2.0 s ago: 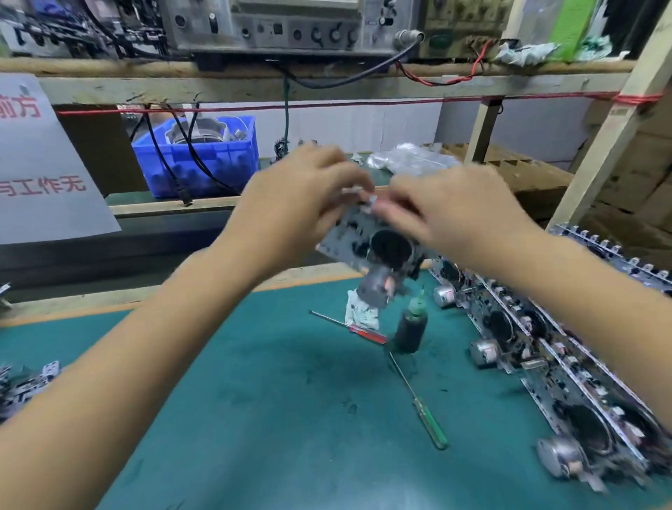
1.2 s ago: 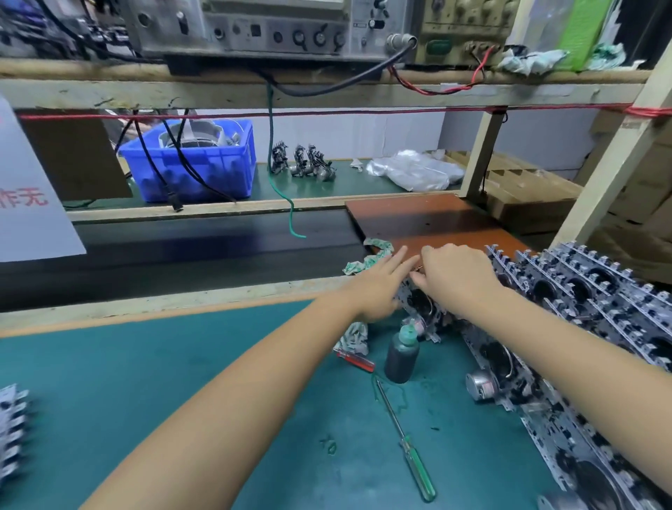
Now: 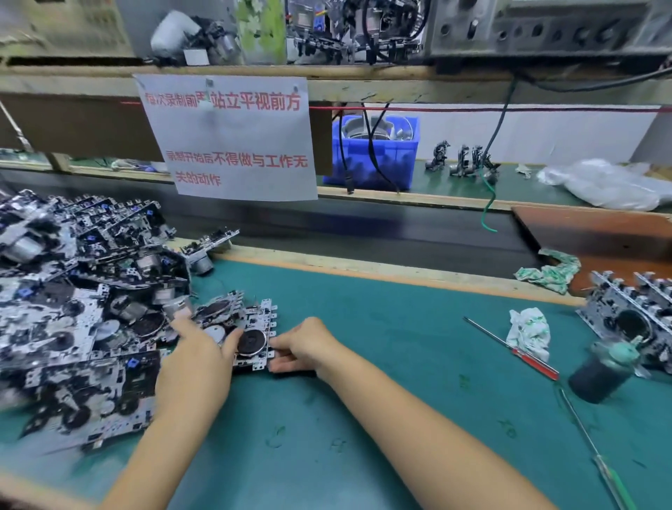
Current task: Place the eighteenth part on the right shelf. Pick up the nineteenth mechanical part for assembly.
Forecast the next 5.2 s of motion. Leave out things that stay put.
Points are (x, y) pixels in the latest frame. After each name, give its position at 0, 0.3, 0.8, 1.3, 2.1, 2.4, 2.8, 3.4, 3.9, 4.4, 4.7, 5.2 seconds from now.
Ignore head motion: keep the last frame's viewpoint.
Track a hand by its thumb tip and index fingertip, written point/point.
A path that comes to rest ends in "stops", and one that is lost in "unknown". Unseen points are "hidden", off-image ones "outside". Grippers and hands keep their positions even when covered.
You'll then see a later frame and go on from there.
metal cassette mechanism with motor: (244, 339) (317, 360) (469, 390) (452, 387) (463, 393) (465, 393) (470, 395) (522, 403) (509, 402) stops
metal cassette mechanism with motor: (213, 310) (266, 317) (454, 316) (446, 319) (413, 303) stops
dark squeeze bottle with green nozzle: (603, 372) (603, 372) (603, 372) (603, 372) (603, 372) (603, 372) (603, 372) (627, 355) (581, 386) (549, 390) (552, 390) (561, 392)
left hand: (236, 329)/(190, 332) (298, 337)/(272, 343) (454, 362)/(435, 346) (434, 290)/(403, 293) (404, 281)/(377, 272) (442, 457)/(439, 337) (448, 443)/(445, 354) (499, 449)/(498, 360) (512, 461)/(496, 354) (510, 458)/(495, 357) (511, 457)/(499, 356) (510, 458)/(502, 358)
right hand: (267, 343)/(272, 347) (339, 370)/(342, 376) (514, 432)/(518, 446) (487, 395)/(487, 398) (506, 411)/(502, 417) (522, 411)/(520, 427) (555, 389)/(561, 396) (633, 348)/(646, 327) (565, 360)/(558, 374) (538, 363)/(530, 386) (540, 363)/(528, 379) (552, 369)/(538, 378)

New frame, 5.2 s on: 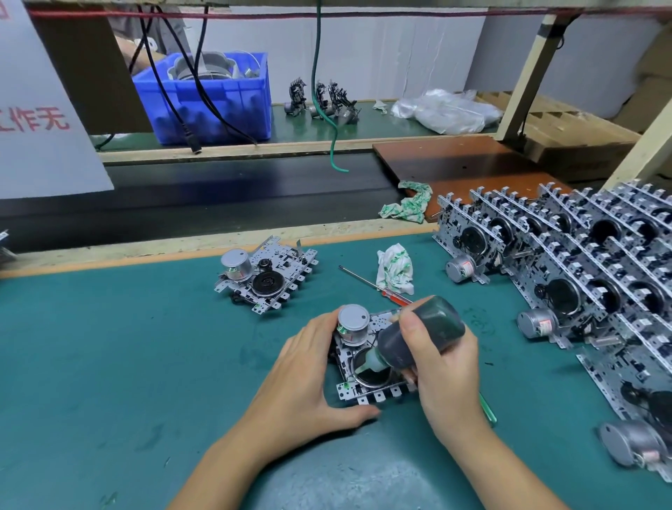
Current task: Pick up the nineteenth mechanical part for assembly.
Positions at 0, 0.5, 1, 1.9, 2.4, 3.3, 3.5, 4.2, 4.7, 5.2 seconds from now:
metal cassette mechanism with motor: (378, 355) (382, 358) (384, 363) (365, 309) (340, 319) (323, 312) (342, 315) (377, 353) (364, 364) (331, 354)
dark squeeze bottle with green nozzle: (417, 335) (475, 278) (440, 286) (534, 251) (443, 295) (459, 287) (481, 251) (452, 277) stops
green-handled screwdriver: (484, 405) (484, 405) (484, 405) (484, 405) (484, 405) (484, 405) (484, 405) (484, 405) (484, 405) (457, 367)
left hand: (385, 414)/(365, 311) (370, 424)/(359, 317) (372, 422)/(356, 321) (350, 296)/(381, 290) (354, 316)/(371, 306) (329, 303)/(353, 286) (312, 289)/(316, 282) (350, 339)/(348, 312) (292, 305)/(364, 315) (288, 296)/(360, 317)
right hand: (403, 317)/(395, 327) (486, 245)/(446, 265) (442, 258)/(414, 278) (572, 226)/(520, 236) (440, 277)/(417, 286) (453, 263)/(432, 268) (477, 246)/(474, 242) (374, 388)/(360, 276) (373, 439)/(334, 377) (431, 332)/(445, 328)

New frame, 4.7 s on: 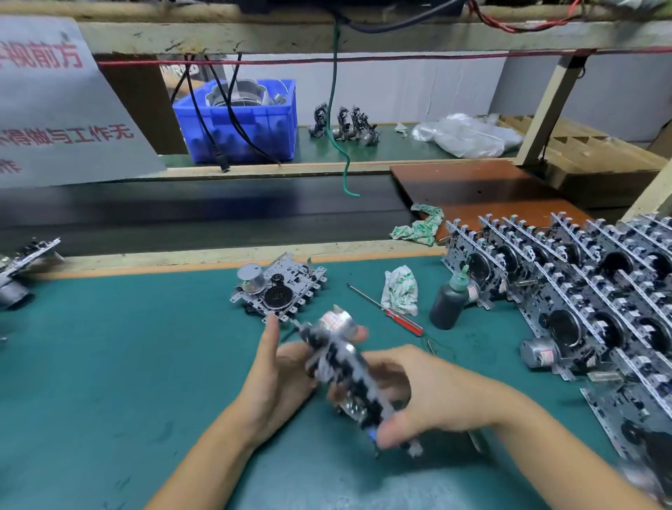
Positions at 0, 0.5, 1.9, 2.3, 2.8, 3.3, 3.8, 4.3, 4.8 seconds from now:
metal cassette mechanism with motor: (355, 379) (329, 367) (334, 372) (337, 371) (334, 374) (337, 375) (337, 379) (334, 398) (361, 394)
green-handled screwdriver: (472, 435) (456, 390) (440, 418) (428, 409) (410, 368) (414, 368) (412, 367) (436, 366) (453, 360)
left hand: (293, 320)/(363, 333) (292, 310)/(361, 334) (312, 318)/(365, 349) (304, 317)/(365, 345) (302, 317)/(362, 342) (303, 320)/(365, 351) (305, 322)/(369, 358) (326, 326)/(381, 379) (311, 339)/(298, 386)
right hand: (356, 449)/(329, 388) (431, 354)/(446, 350) (358, 374)/(416, 422) (364, 353)/(391, 405) (356, 375)/(375, 380) (359, 371)/(373, 375) (362, 371)/(373, 378) (404, 366)/(388, 318) (388, 439)/(427, 415)

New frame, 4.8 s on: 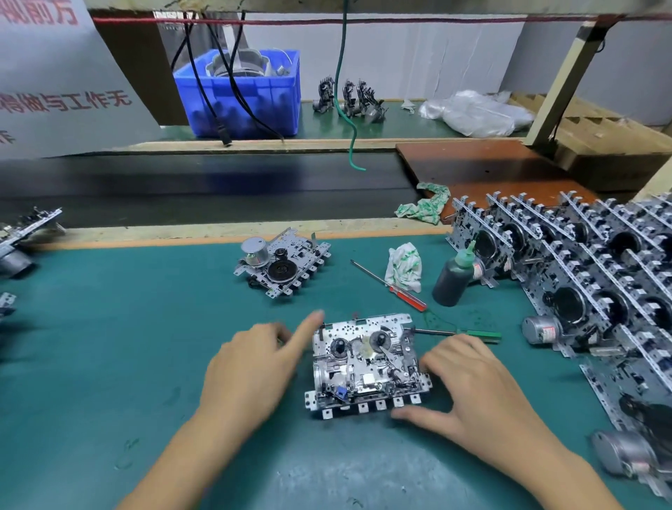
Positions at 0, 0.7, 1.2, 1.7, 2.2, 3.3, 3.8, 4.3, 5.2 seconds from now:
metal cassette mechanism with motor: (364, 364) (364, 365) (364, 365) (364, 365) (369, 371) (364, 368) (372, 374) (362, 370) (377, 384)
left hand: (316, 308)/(302, 356) (363, 414)/(299, 422) (339, 412)/(288, 418) (359, 411)/(296, 415) (361, 450)/(315, 427) (365, 438)/(317, 414) (365, 444)/(309, 426) (311, 336)/(278, 389) (378, 359)/(383, 342)
right hand: (390, 407)/(428, 386) (390, 424)/(435, 401) (389, 423)/(435, 405) (389, 429)/(437, 410) (388, 414)/(440, 404) (390, 412)/(436, 413) (398, 410)/(444, 408) (407, 353)/(420, 414) (417, 382)/(412, 356)

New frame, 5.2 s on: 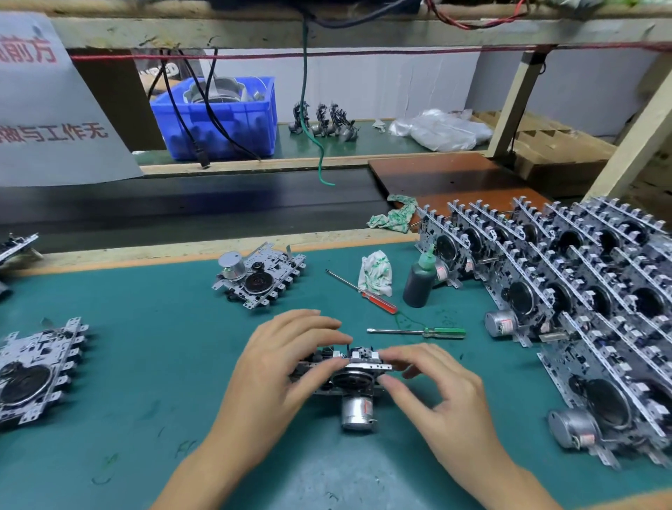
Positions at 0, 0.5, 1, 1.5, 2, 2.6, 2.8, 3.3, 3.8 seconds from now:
left hand: (343, 354)/(350, 341) (340, 353)/(352, 337) (340, 354)/(353, 341) (338, 350)/(355, 344) (337, 351)/(355, 341) (350, 355)/(355, 335) (346, 359)/(357, 322) (347, 358)/(364, 332) (340, 341)/(333, 348)
right hand: (381, 375)/(375, 351) (390, 375)/(380, 347) (396, 383)/(385, 339) (402, 382)/(388, 353) (405, 384)/(389, 347) (341, 386)/(346, 354) (338, 388)/(349, 353) (379, 408)/(383, 385) (365, 357)/(401, 352)

